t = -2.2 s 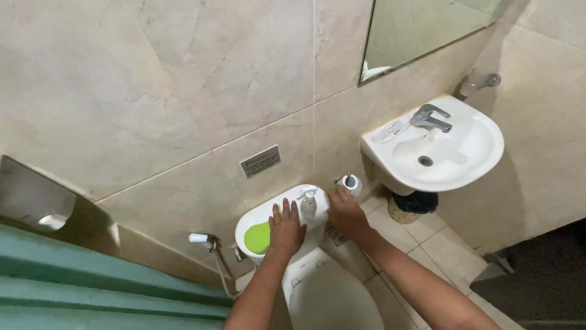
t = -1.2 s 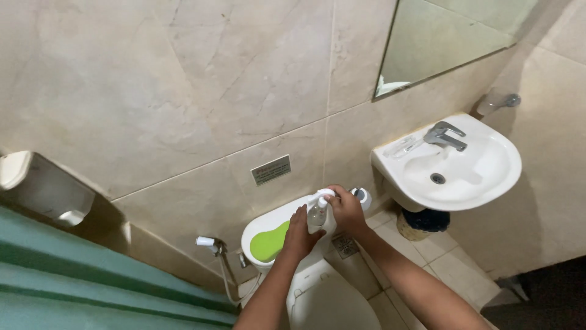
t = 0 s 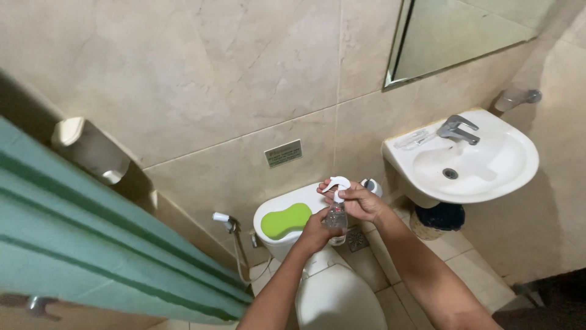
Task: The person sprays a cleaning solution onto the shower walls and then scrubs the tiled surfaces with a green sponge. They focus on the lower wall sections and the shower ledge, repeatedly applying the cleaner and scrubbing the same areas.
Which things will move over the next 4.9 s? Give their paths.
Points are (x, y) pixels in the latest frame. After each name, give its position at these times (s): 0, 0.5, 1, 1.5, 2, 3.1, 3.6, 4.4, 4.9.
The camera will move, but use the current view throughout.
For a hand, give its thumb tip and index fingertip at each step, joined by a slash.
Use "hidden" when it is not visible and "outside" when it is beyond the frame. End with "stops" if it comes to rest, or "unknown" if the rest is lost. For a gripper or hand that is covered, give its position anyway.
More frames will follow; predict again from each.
clear spray bottle with white trigger: (337, 207) (284, 228) (173, 300) outside outside outside outside outside outside
left hand: (344, 233)/(340, 214) (304, 244)/(284, 228) (197, 312)/(168, 307) outside outside outside outside outside outside
right hand: (340, 193)/(327, 182) (282, 207)/(266, 203) (154, 290)/(138, 284) outside outside outside outside outside unknown

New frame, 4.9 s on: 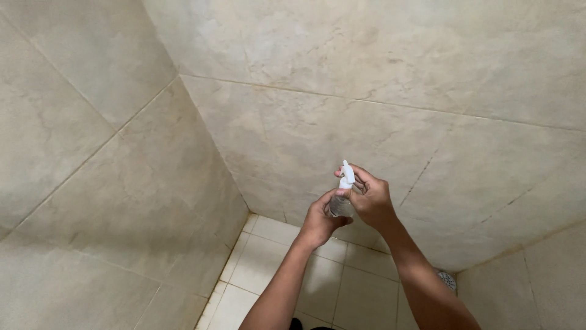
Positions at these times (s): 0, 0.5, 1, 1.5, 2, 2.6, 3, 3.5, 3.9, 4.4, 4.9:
clear spray bottle with white trigger: (343, 193) (312, 195) (277, 196) (262, 198) (286, 195) (358, 207) (407, 221) (458, 244) (489, 266) (527, 288) (548, 294)
left hand: (351, 219)/(346, 190) (322, 219)/(317, 191) (291, 219)/(285, 194) (277, 220)/(269, 193) (297, 217)/(292, 191) (360, 234)/(363, 205) (404, 249)/(409, 219) (449, 276)/(458, 243) (475, 298)/(492, 268) (512, 323)/(532, 294) outside/(551, 298)
right hand: (341, 190)/(343, 164) (308, 194)/(307, 168) (274, 193)/(270, 169) (258, 194)/(253, 171) (282, 193)/(281, 168) (355, 201)/(360, 179) (402, 214)/(416, 188) (456, 237)/(478, 211) (488, 257)/(516, 235) (529, 280)/(562, 258) (544, 285)/(578, 257)

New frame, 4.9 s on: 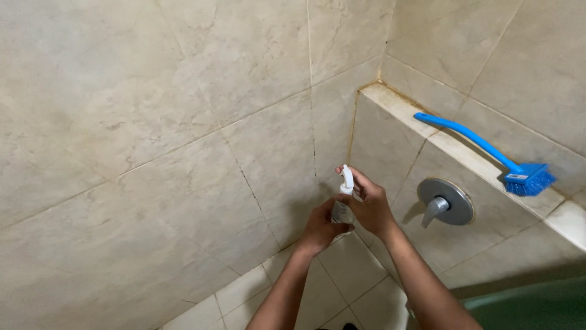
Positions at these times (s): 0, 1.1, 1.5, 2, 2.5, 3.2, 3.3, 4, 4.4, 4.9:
clear spray bottle with white trigger: (344, 200) (335, 222) (344, 240) (377, 270) (414, 305) (432, 319) (428, 312) (349, 237) (353, 230) (428, 318)
left hand: (353, 227)/(349, 200) (330, 246)/(340, 230) (336, 264)/(347, 253) (364, 291)/(379, 280) (394, 322)/(416, 313) outside/(429, 327) outside/(427, 321) (342, 260)/(353, 246) (343, 252)/(358, 233) (412, 329)/(432, 326)
right hand: (339, 196)/(341, 167) (332, 211)/(347, 194) (339, 228)/(358, 211) (376, 258)/(398, 243) (420, 294)/(446, 282) (438, 308)/(471, 296) (436, 304)/(465, 290) (353, 225)/(366, 209) (360, 212)/(365, 202) (469, 309)/(469, 290)

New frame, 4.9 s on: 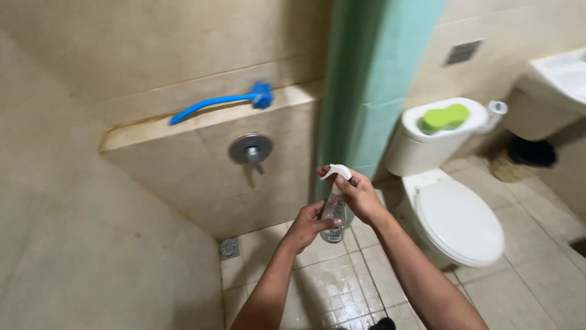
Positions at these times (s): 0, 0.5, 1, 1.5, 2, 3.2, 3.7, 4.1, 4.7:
clear spray bottle with white trigger: (335, 207) (450, 189) (554, 196) (558, 173) (580, 151) (551, 89) (521, 75) (503, 77) (477, 68)
left hand: (340, 223)/(340, 207) (440, 210)/(440, 195) (534, 215)/(532, 202) (536, 194)/(532, 183) (563, 169)/(565, 164) (540, 110)/(532, 105) (524, 95)/(511, 88) (491, 97)/(483, 87) (473, 79)/(466, 76)
right hand: (338, 177)/(326, 170) (457, 155)/(440, 147) (553, 165)/(532, 152) (558, 147)/(544, 136) (576, 130)/(560, 122) (539, 76)/(523, 76) (504, 83)/(498, 80) (491, 86)/(485, 79) (468, 77)/(463, 74)

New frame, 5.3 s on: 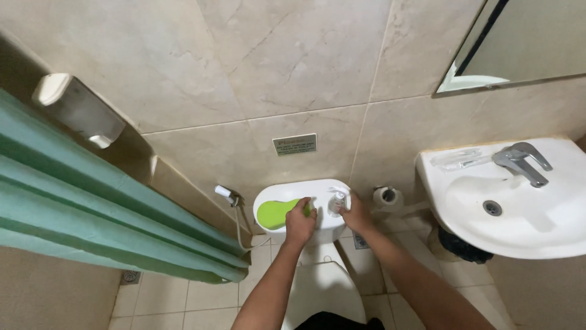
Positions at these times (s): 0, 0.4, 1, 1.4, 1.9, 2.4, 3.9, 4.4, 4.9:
clear spray bottle with white trigger: (337, 202) (345, 182) (345, 182) (345, 182) (345, 182) (345, 182) hidden hidden hidden
green sponge: (283, 213) (293, 206) (301, 190) (310, 196) (309, 198) (287, 198) (111, 323) (74, 303) (63, 268)
left hand: (315, 210)/(308, 198) (292, 223)/(280, 203) (285, 203)/(276, 178) (289, 198)/(282, 173) (279, 204)/(277, 177) (267, 225)/(259, 197) outside outside outside
right hand: (337, 207)/(343, 195) (320, 228)/(327, 202) (302, 200)/(305, 173) (300, 202)/(300, 173) (296, 200)/(295, 176) (288, 219)/(279, 191) outside outside outside

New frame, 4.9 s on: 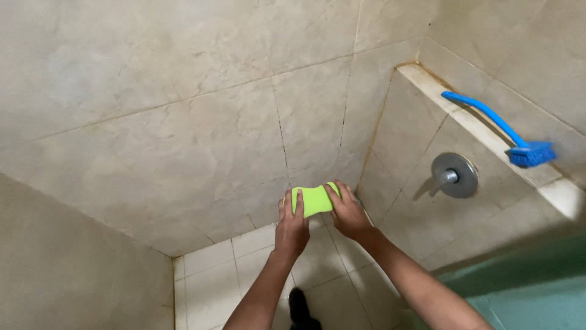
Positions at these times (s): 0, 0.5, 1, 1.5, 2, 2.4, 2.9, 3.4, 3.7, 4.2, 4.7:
green sponge: (315, 200) (319, 147) (323, 98) (334, 67) (335, 96) (343, 43) (346, 88) (360, 31) (354, 47) (356, 82) (356, 43)
left hand: (306, 219)/(299, 191) (310, 163)/(306, 141) (311, 120)/(316, 94) (326, 91)/(329, 66) (329, 118)/(329, 92) (346, 63)/(339, 37) (351, 104)/(342, 84) (362, 50)/(356, 24) (351, 69)/(349, 45) (362, 100)/(351, 81) (351, 67)/(351, 41)
right hand: (332, 208)/(326, 184) (331, 155)/(329, 133) (338, 109)/(333, 89) (352, 77)/(341, 61) (350, 105)/(340, 91) (359, 52)/(352, 33) (361, 96)/(352, 82) (375, 45)/(371, 19) (362, 65)/(363, 39) (366, 94)/(363, 76) (367, 58)/(364, 34)

